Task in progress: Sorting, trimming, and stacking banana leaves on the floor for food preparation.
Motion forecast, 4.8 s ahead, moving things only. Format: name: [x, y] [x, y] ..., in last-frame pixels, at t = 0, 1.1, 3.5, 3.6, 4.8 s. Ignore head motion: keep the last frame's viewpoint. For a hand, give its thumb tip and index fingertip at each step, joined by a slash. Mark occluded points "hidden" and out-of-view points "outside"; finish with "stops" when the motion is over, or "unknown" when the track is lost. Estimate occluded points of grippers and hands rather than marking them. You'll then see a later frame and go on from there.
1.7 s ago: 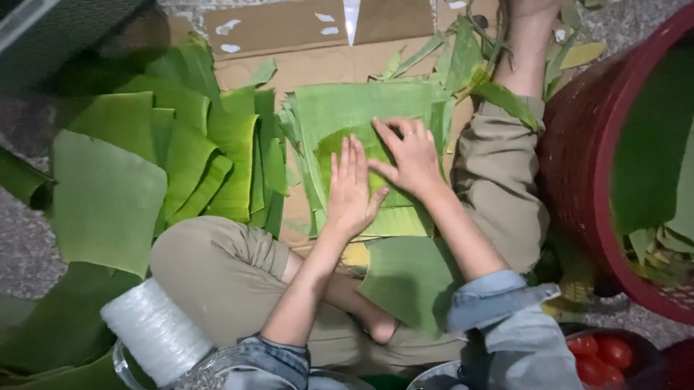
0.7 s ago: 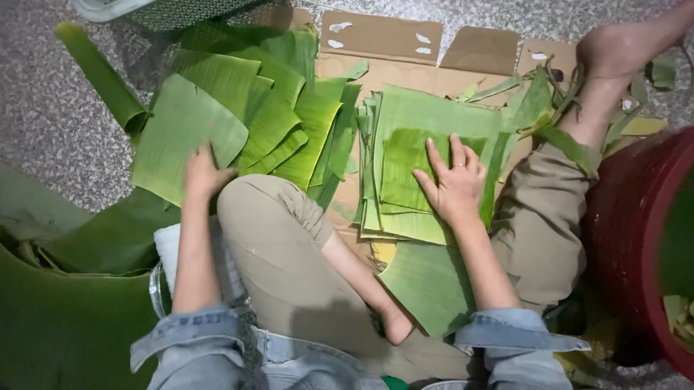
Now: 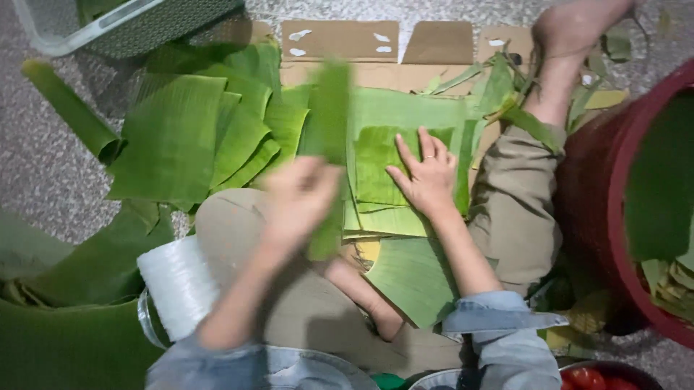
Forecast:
large square banana leaf with pale underside: [329, 157] [414, 166] [431, 175] stops
medium gray-green banana leaf piece: [412, 280] [401, 306] [547, 241] stops
bright green banana leaf with yellow edge: outside outside [632, 385] [587, 332] [483, 203]
left hand: [334, 171]/[331, 172] [424, 188]/[422, 157] [480, 289]/[505, 238] [506, 282]/[482, 241] [413, 205]/[408, 177]
right hand: [386, 167]/[394, 140] [437, 292]/[436, 258] outside outside [534, 238]/[541, 235]

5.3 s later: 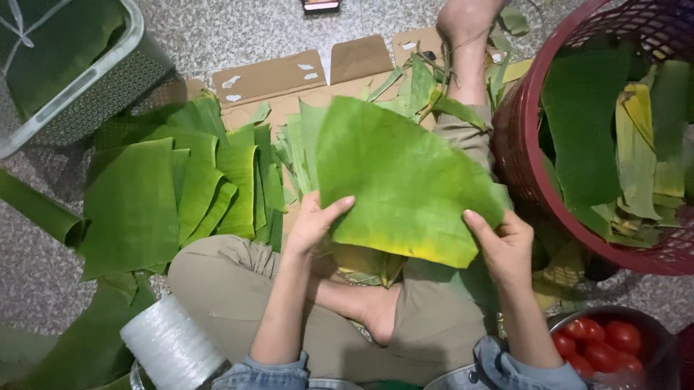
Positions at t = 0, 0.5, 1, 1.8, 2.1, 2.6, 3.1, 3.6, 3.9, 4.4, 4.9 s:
bright green banana leaf with yellow edge: [403, 184] [455, 251] [470, 271] [469, 255] stops
small dark green banana leaf strip: hidden hidden [643, 134] outside [477, 273] [442, 260] [441, 262] [423, 260] [411, 242] [340, 168] [337, 165]
left hand: [356, 202]/[352, 193] [404, 257]/[398, 249] [420, 279]/[413, 278] [408, 245]/[408, 237] [465, 316]/[450, 264] [426, 280]/[432, 265] [420, 271]/[429, 263] [410, 259]/[421, 262] [398, 251]/[411, 248] [313, 168]/[325, 166] [330, 174]/[324, 148]
right hand: [468, 215]/[470, 212] [605, 175]/[604, 171] [614, 161]/[643, 154] outside [502, 281]/[495, 266] [454, 243]/[465, 214] [438, 248]/[439, 229] [458, 250]/[415, 240] [435, 239]/[420, 217] [357, 184]/[340, 178] [346, 203]/[336, 191]

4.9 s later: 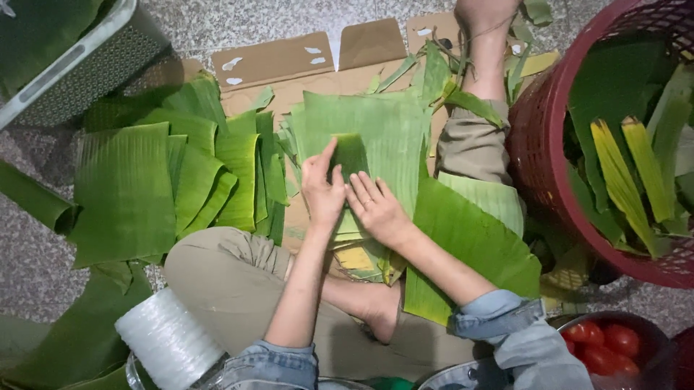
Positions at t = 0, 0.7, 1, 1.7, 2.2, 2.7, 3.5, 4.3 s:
short yellow-green banana leaf strip: [647, 168] [647, 168] [647, 168] [647, 168] [625, 170] outside [666, 129] [410, 274]
left hand: [339, 168]/[336, 141] [356, 177]/[347, 144] [356, 176]/[350, 146] [356, 175]/[350, 148] [353, 174]/[349, 149] [355, 177]/[349, 153] [362, 191]/[369, 175] [429, 265]/[414, 257]
right hand: [355, 200]/[346, 187] [364, 218]/[357, 195] [497, 168]/[502, 150] [564, 160]/[568, 149] [617, 144]/[662, 132] outside outside [416, 239]/[427, 236]

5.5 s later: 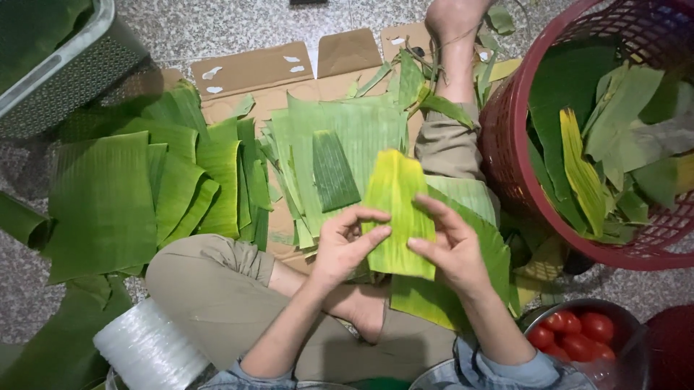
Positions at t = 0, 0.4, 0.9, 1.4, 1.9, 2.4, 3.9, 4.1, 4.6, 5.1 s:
bright green banana leaf with yellow edge: [450, 265] [450, 265] [450, 265] [450, 265] [450, 265] [450, 265] [359, 194] [318, 156] [307, 155] [317, 223]
short yellow-green banana leaf strip: [398, 214] [394, 211] [356, 158] [352, 165] [355, 168] [355, 168] hidden hidden hidden hidden
left hand: [399, 232]/[393, 211] [375, 246]/[376, 206] [334, 193]/[338, 191] [357, 184]/[359, 159] [356, 189]/[359, 164] [355, 188]/[355, 164] [325, 181]/[293, 170] [282, 155]/[268, 155] [275, 156]/[270, 158] [309, 244]/[313, 220]
right hand: [405, 247]/[422, 197] [408, 248]/[411, 220] [380, 183]/[370, 181] [372, 200]/[369, 193] [361, 229]/[372, 195] [482, 221]/[492, 201] [434, 209]/[436, 178] [396, 160]/[404, 151] [337, 175]/[346, 163] [335, 172]/[349, 163]

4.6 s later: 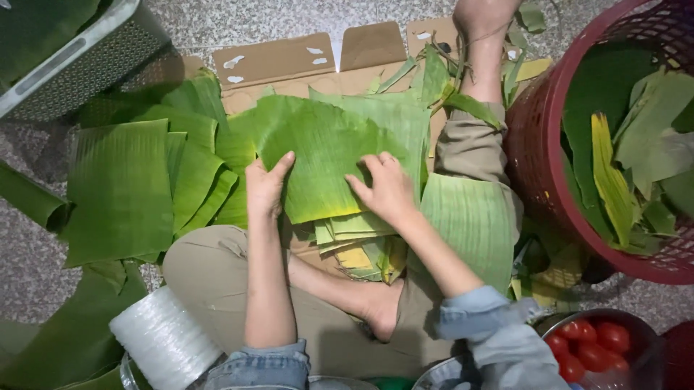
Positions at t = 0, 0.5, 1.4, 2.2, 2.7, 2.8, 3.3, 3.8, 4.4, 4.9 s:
medium gray-green banana leaf piece: [466, 233] [466, 233] [466, 233] [466, 233] [466, 233] [466, 233] [466, 233] [465, 262] [479, 304] [487, 292]
bright green banana leaf with yellow edge: [323, 155] [333, 226] [397, 217] [396, 227] [383, 197] [387, 163] [358, 164] [364, 167] [372, 172] [372, 172]
left hand: [291, 155]/[286, 156] [324, 248]/[329, 223] [361, 203]/[353, 171] [384, 246]/[390, 241] [329, 210]/[310, 180] [307, 192]/[293, 164] [382, 177]/[382, 148] [386, 180]/[384, 152] [428, 261]/[443, 232] [428, 257]/[434, 254]
right hand: [353, 176]/[363, 164] [351, 173]/[365, 163] [430, 209]/[446, 173] [422, 256]/[424, 246] [413, 219]/[418, 221] [403, 201]/[402, 204] [377, 203]/[370, 207] [470, 224]/[483, 198] [510, 271]/[505, 258] [495, 298]/[518, 292]

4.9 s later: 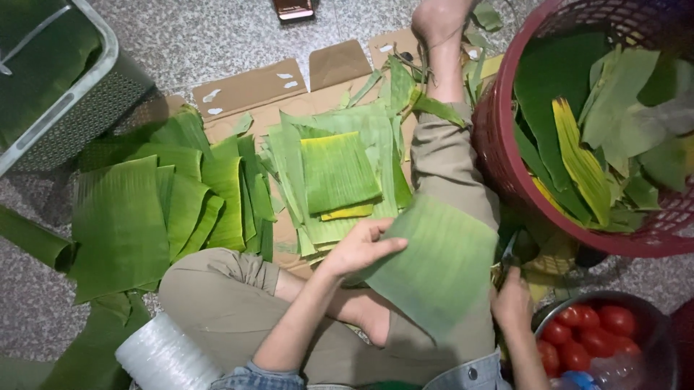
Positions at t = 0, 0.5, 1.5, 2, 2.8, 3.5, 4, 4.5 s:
medium gray-green banana leaf piece: [432, 265] [412, 255] [425, 308] [420, 330] [339, 167] [338, 166] [331, 164] [331, 164]
gold-handled scissors: [507, 262] [510, 294] [478, 322] [477, 316] [494, 263] hidden hidden hidden
large glossy green banana leaf: [119, 227] [119, 227] [119, 227] [119, 227] [119, 227] [119, 227] [119, 227] [88, 219]
left hand: [401, 246]/[408, 243] [376, 241]/[377, 244] [409, 269]/[402, 281] [428, 293]/[412, 299] [308, 215]/[328, 208] [320, 214]/[325, 200] [289, 199]/[298, 185] [147, 229]/[129, 222]
right hand: [490, 283]/[512, 275] [508, 320]/[505, 291] [473, 354]/[469, 308] [474, 342]/[469, 308] [489, 278]/[503, 271] [292, 149]/[298, 125] [298, 172]/[295, 147] [290, 179]/[287, 150]

